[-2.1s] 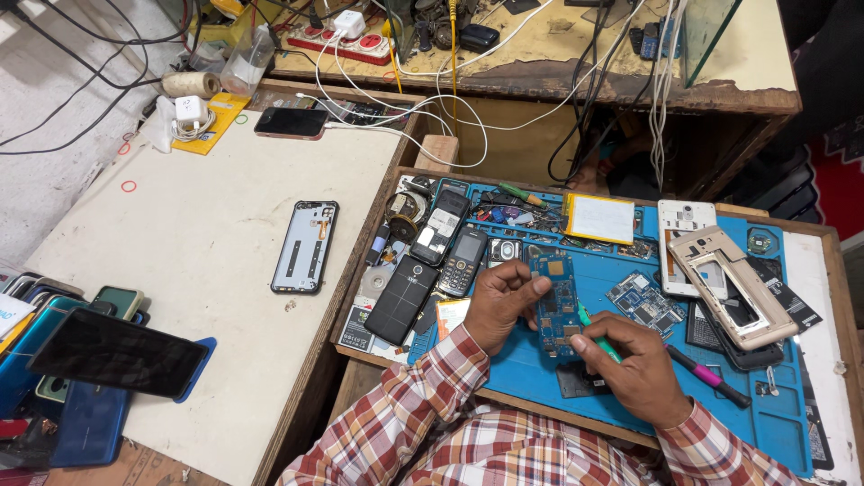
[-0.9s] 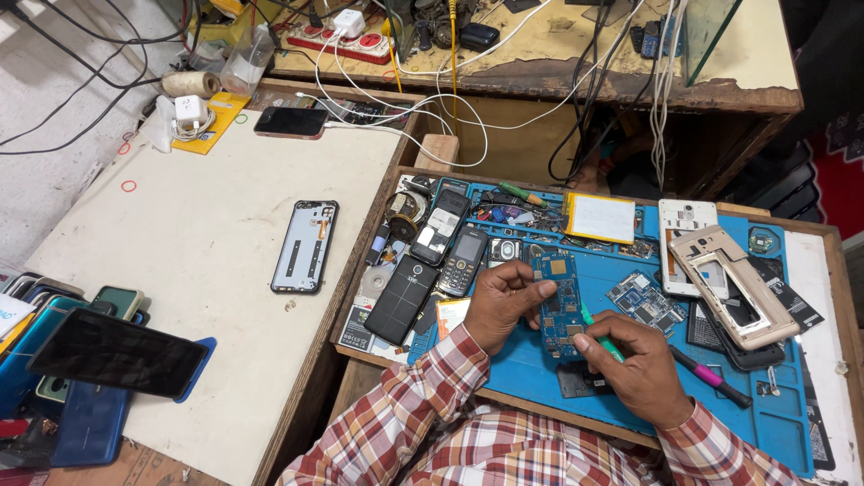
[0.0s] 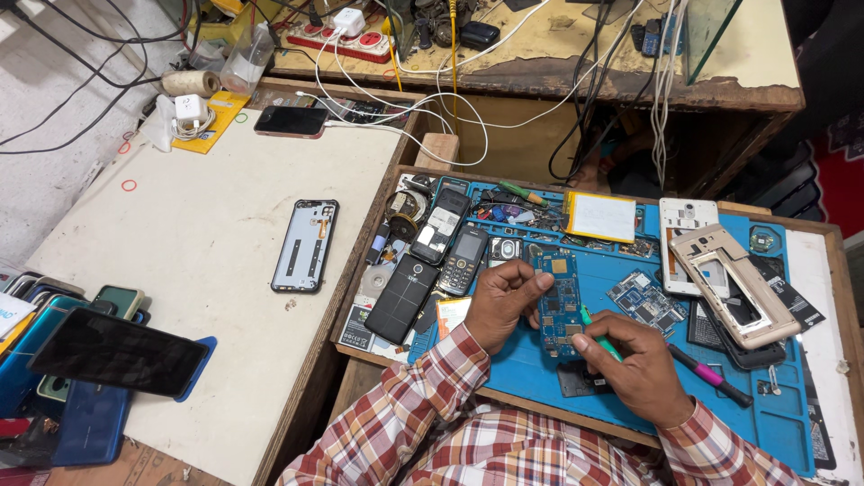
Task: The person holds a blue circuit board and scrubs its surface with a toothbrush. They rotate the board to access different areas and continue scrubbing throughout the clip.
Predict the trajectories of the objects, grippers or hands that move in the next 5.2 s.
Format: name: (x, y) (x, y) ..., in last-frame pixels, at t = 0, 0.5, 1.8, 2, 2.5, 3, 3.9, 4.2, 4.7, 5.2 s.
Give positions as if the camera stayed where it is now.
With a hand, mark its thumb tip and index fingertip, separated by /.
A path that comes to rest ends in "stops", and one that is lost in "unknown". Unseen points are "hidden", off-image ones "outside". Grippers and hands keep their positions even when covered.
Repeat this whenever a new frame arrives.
blue circuit board: (560, 305) (567, 301) (533, 257) (552, 263) (548, 259) (534, 264) (557, 290) (560, 288) (535, 266) (509, 245)
green and white toothbrush: (601, 337) (598, 314) (579, 291) (599, 287) (609, 271) (589, 287) (587, 291) (590, 284) (574, 297) (564, 309)
left hand: (545, 278)/(542, 291) (553, 290)/(553, 283) (508, 246)/(546, 250) (523, 260)/(556, 249) (524, 260)/(556, 245) (504, 248)/(547, 257) (548, 297)/(573, 283) (555, 311)/(569, 270) (541, 284)/(545, 248) (495, 250)/(520, 237)
right hand: (579, 343)/(576, 345) (592, 328)/(583, 332) (595, 328)/(582, 304) (608, 311)/(611, 271) (618, 306)/(621, 269) (598, 315)/(597, 276) (596, 319)/(596, 279) (598, 318)/(599, 279) (586, 327)/(582, 288) (583, 337)/(573, 300)

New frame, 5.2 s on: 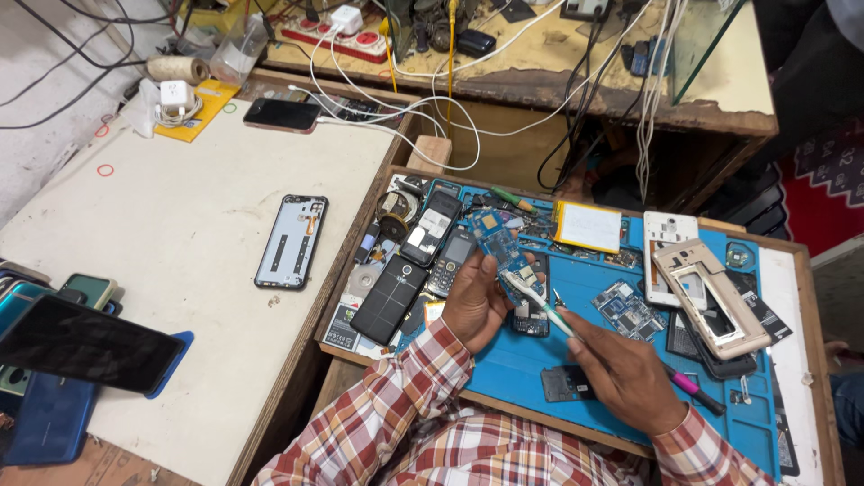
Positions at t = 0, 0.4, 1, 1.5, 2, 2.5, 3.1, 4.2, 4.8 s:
blue circuit board: (505, 252) (533, 274) (532, 279) (540, 283) (495, 243) (512, 256) (535, 285) (527, 290) (526, 272)
green and white toothbrush: (555, 319) (559, 316) (575, 298) (579, 297) (567, 309) (567, 308) (588, 290) (588, 298) (569, 305)
left hand: (491, 257)/(515, 245) (502, 262)/(536, 284) (517, 265)/(547, 272) (529, 288)/(545, 263) (484, 246)/(497, 232) (491, 252)/(520, 237) (513, 275)/(549, 270) (505, 269)/(554, 278) (502, 261)/(537, 256)
right hand: (572, 347)/(564, 310) (578, 343)/(569, 305) (587, 329)/(585, 290) (586, 328)/(587, 289) (578, 339)/(577, 303) (580, 337)/(575, 300) (595, 324)/(599, 288) (600, 332)/(604, 294) (582, 339)/(581, 299)

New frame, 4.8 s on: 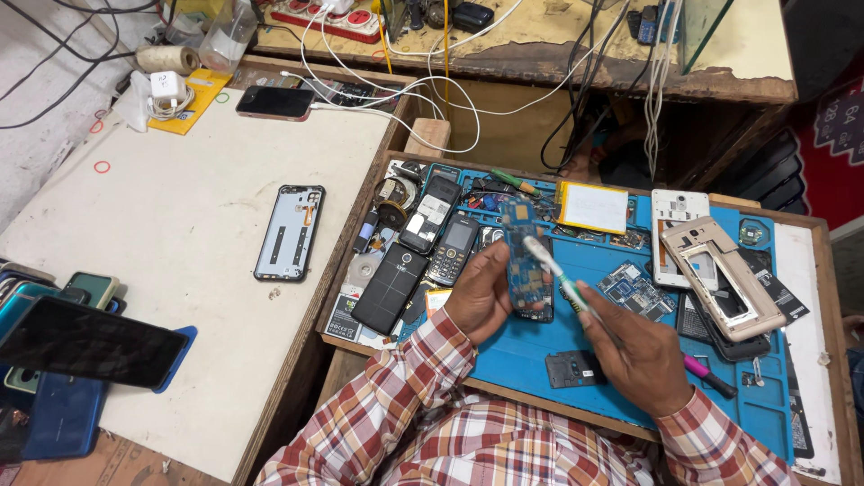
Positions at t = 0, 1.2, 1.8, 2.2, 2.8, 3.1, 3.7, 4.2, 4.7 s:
blue circuit board: (525, 257) (543, 264) (545, 284) (509, 239) (511, 247) (526, 261) (498, 237) (495, 241) (522, 263)
green and white toothbrush: (570, 289) (576, 284) (592, 277) (569, 296) (580, 287) (582, 285) (568, 292) (585, 288) (546, 310)
left hand: (500, 246)/(536, 240) (550, 282)/(554, 236) (528, 269)/(570, 267) (489, 229)/(519, 217) (535, 266)/(505, 223) (549, 282)/(520, 236) (518, 253)/(499, 220) (470, 229)/(513, 219) (504, 239)/(556, 252)
right hand: (584, 323)/(582, 282) (589, 320)/(590, 280) (601, 312)/(604, 272) (584, 326)/(580, 291) (599, 321)/(592, 289) (598, 319)/(589, 283) (586, 327)/(579, 290) (605, 320)/(597, 290) (572, 336)/(563, 305)

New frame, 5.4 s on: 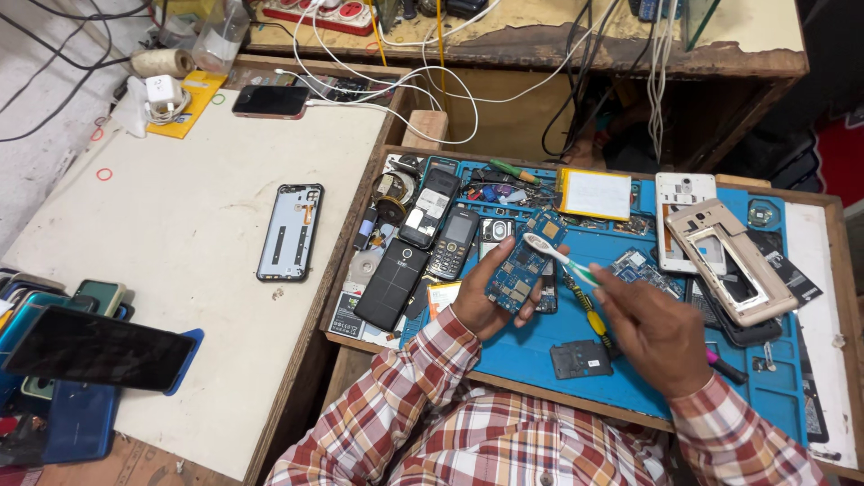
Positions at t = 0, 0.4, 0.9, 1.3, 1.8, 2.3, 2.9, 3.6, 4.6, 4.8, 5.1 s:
blue circuit board: (525, 262) (515, 257) (528, 271) (557, 300) (563, 323) (560, 330) (562, 327) (562, 317) (550, 305) stops
green and white toothbrush: (579, 271) (597, 270) (624, 248) (631, 236) (622, 255) (618, 255) (603, 260) (605, 255) (577, 297) (579, 288) (576, 280)
left hand: (504, 237)/(560, 249) (494, 232)/(543, 255) (508, 244)/(570, 263) (542, 275)/(578, 308) (566, 308)/(585, 328) (567, 322)/(577, 334) (569, 329)/(597, 328) (565, 316)/(589, 319) (533, 255)/(541, 256) stops
right hand: (597, 299)/(593, 269) (612, 295)/(607, 266) (636, 283)/(639, 243) (633, 289)/(612, 272) (618, 294)/(607, 295) (607, 299)/(602, 300) (610, 293)/(598, 290) (607, 300)/(599, 284) (559, 320)/(566, 328) (568, 313)/(571, 322) (568, 315)/(576, 321)

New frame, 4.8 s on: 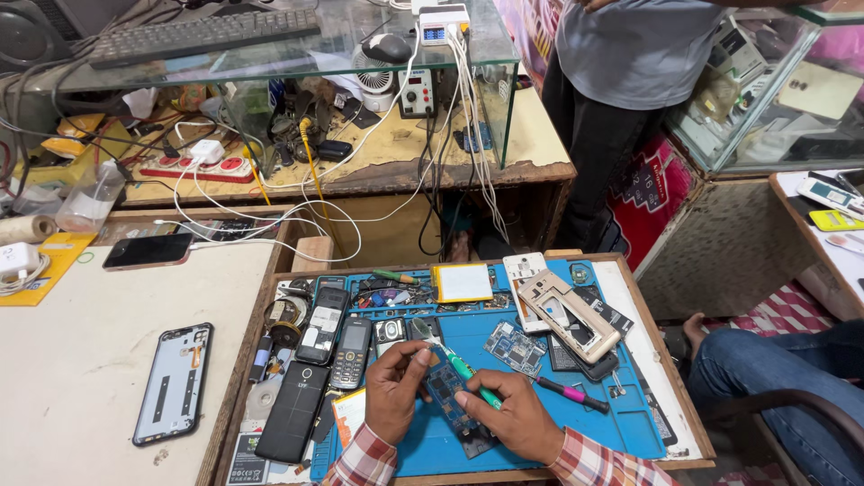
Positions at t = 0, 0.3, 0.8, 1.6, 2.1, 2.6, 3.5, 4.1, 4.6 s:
blue circuit board: (450, 392) (447, 390) (449, 388) (450, 384) (452, 371) (439, 354) (444, 336) (451, 339) (441, 341)
green and white toothbrush: (466, 373) (461, 367) (465, 366) (464, 362) (472, 363) (469, 362) (475, 349) (480, 350) (483, 340)
left hand: (425, 354)/(433, 348) (426, 353)/(433, 347) (425, 354)/(432, 349) (424, 350)/(428, 344) (438, 369)/(427, 333) (435, 370)/(413, 319) (439, 382)/(425, 338) (445, 384)/(434, 339) (436, 382)/(426, 339)
right hand: (461, 398)/(467, 406) (461, 399)/(470, 404) (463, 399)/(468, 401) (463, 394)/(466, 401) (470, 389)/(472, 401) (471, 381)/(466, 393) (482, 382)/(473, 375) (479, 381)/(477, 380) (472, 390)/(473, 371)

